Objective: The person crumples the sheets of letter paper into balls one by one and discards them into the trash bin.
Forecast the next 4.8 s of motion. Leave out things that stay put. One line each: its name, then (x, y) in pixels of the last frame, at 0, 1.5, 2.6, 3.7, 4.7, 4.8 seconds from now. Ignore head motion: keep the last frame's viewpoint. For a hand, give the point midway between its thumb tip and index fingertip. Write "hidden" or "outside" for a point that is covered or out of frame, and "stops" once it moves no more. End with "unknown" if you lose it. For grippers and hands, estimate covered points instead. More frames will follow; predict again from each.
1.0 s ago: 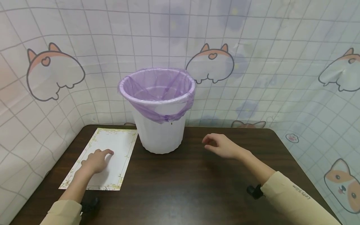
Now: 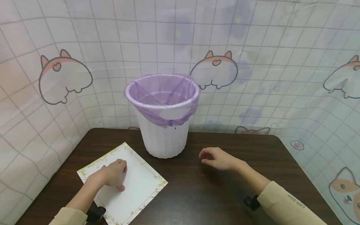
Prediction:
white letter paper with floral border: (123, 182) (166, 195) (174, 193) (179, 186) (182, 186) (182, 185)
left hand: (128, 177) (160, 189) (167, 188) (153, 173) stops
right hand: (199, 158) (196, 173) (201, 166) (208, 169) (217, 165) (216, 166)

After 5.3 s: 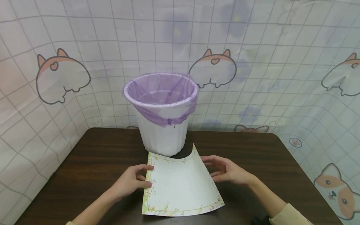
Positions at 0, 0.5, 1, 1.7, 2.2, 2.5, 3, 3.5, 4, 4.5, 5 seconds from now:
white letter paper with floral border: (180, 185) (175, 186) (178, 186) (185, 187) (185, 186) (184, 185) (184, 179) (185, 177) (189, 170) (190, 165) (187, 162)
left hand: (155, 174) (157, 173) (164, 170) (177, 174) (180, 173) (180, 170) (182, 166) (183, 165) (180, 161) (185, 162) (183, 157)
right hand: (205, 167) (193, 171) (189, 174) (185, 173) (189, 167) (189, 176) (188, 173) (188, 172) (193, 164) stops

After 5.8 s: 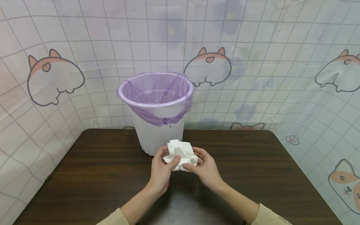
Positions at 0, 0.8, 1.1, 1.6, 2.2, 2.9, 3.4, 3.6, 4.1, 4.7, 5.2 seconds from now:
left hand: (178, 151) (183, 157) (183, 159) (181, 157) (176, 149) (183, 154) (179, 151) stops

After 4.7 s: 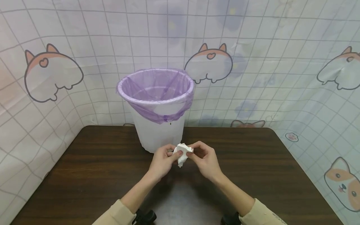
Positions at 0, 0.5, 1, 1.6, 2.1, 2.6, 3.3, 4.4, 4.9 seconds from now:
right hand: (186, 149) (188, 147) (184, 150) (185, 153) (184, 157) (184, 150) (186, 155) (184, 144) (188, 138)

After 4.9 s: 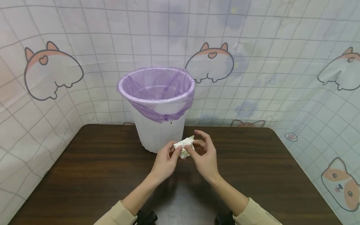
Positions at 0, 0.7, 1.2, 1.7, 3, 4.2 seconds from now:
white letter paper with floral border: (185, 147) (186, 152) (187, 152) (185, 150) (194, 139) hidden
left hand: (182, 146) (185, 149) (186, 150) (184, 147) (161, 127) unknown
right hand: (189, 138) (189, 146) (190, 148) (188, 145) (196, 135) unknown

